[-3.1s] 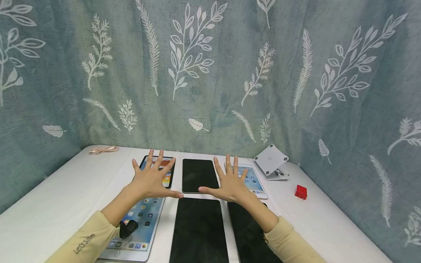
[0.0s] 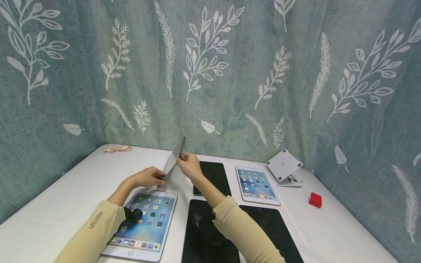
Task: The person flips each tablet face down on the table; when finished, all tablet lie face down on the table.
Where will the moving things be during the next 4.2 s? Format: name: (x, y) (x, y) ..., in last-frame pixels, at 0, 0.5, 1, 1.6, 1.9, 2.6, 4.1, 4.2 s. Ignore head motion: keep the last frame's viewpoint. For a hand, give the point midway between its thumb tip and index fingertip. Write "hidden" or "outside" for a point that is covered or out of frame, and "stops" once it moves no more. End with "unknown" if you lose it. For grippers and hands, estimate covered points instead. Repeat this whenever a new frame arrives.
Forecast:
small tablet with black bezel and gray-green back: (173, 159) (173, 160) (165, 157) (158, 158) (162, 163) (165, 170) stops
left hand: (170, 181) (175, 172) (167, 155) (158, 161) (158, 170) unknown
right hand: (185, 155) (181, 152) (168, 159) (167, 178) (173, 185) (176, 189) (228, 182) (228, 183)

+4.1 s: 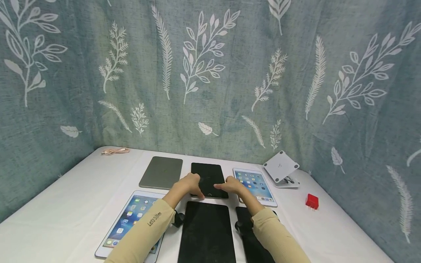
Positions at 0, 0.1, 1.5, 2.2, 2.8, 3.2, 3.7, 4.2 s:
small black tablet with dark gray back: (209, 180) (208, 180) (209, 177) (212, 169) (206, 168) (201, 168) (195, 167) (198, 168)
left hand: (206, 189) (206, 189) (203, 190) (213, 188) (214, 161) (207, 162) (197, 166) (196, 171)
right hand: (225, 183) (225, 185) (226, 178) (227, 163) (215, 165) (208, 176) (203, 179) (207, 180)

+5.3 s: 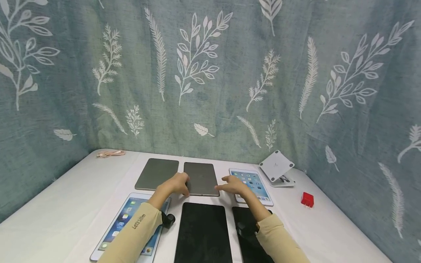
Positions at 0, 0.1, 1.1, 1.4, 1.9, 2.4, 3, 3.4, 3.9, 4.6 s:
small white tablet with gold back: (251, 186) (251, 186) (251, 186) (249, 185) (249, 186) (250, 181) (251, 176) (251, 174) (248, 174) (240, 183)
left hand: (196, 185) (202, 186) (240, 200) (242, 200) (241, 201) (241, 199) (246, 198) (248, 198) (256, 184) (246, 169)
right hand: (224, 182) (230, 181) (265, 188) (268, 194) (270, 191) (271, 181) (269, 171) (266, 168) (261, 167) (247, 179)

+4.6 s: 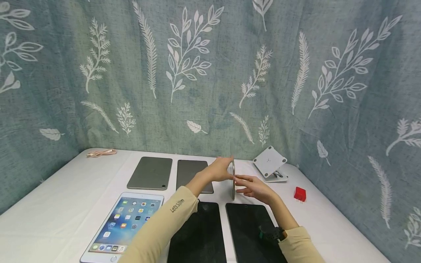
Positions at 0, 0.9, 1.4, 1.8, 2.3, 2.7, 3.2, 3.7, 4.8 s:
large black tablet with gray back: (253, 235) (253, 235) (253, 235) (253, 235) (253, 235) (255, 235) (261, 229) (261, 223) (246, 222)
left hand: (239, 166) (230, 186) (230, 188) (237, 196) (236, 217) (236, 217) (236, 216) (244, 215) (239, 183)
right hand: (240, 176) (245, 190) (249, 189) (259, 197) (266, 211) (266, 204) (269, 193) (265, 185) (245, 204)

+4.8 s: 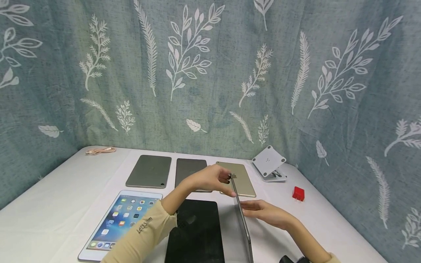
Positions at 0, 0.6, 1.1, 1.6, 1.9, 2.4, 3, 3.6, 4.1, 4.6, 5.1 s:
large black tablet with gray back: (244, 221) (236, 223) (242, 224) (250, 227) (252, 228) (252, 229) (253, 232) (249, 232) stops
left hand: (238, 182) (226, 194) (225, 198) (231, 200) (231, 203) (232, 212) (234, 214) (223, 205) (197, 209) (191, 211) (190, 213)
right hand: (244, 204) (242, 208) (246, 208) (255, 208) (257, 210) (260, 212) (261, 213) (253, 204) (220, 203) (218, 203) (219, 208)

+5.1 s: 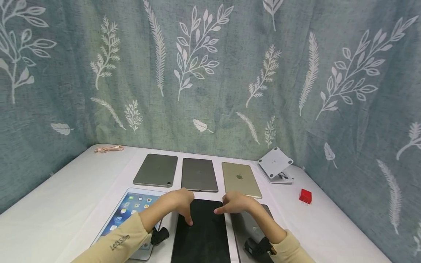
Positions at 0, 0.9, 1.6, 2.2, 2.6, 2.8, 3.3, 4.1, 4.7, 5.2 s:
large black tablet with home button and gray back: (201, 232) (200, 225) (209, 219) (206, 219) (206, 219) (205, 218) (198, 217) (190, 224) (192, 231) (191, 230)
left hand: (196, 212) (193, 209) (206, 209) (210, 197) (212, 186) (210, 179) (203, 178) (186, 192) (196, 207) (189, 202)
right hand: (226, 208) (228, 188) (225, 178) (216, 185) (215, 185) (214, 187) (209, 195) (216, 204) (219, 213) (214, 206)

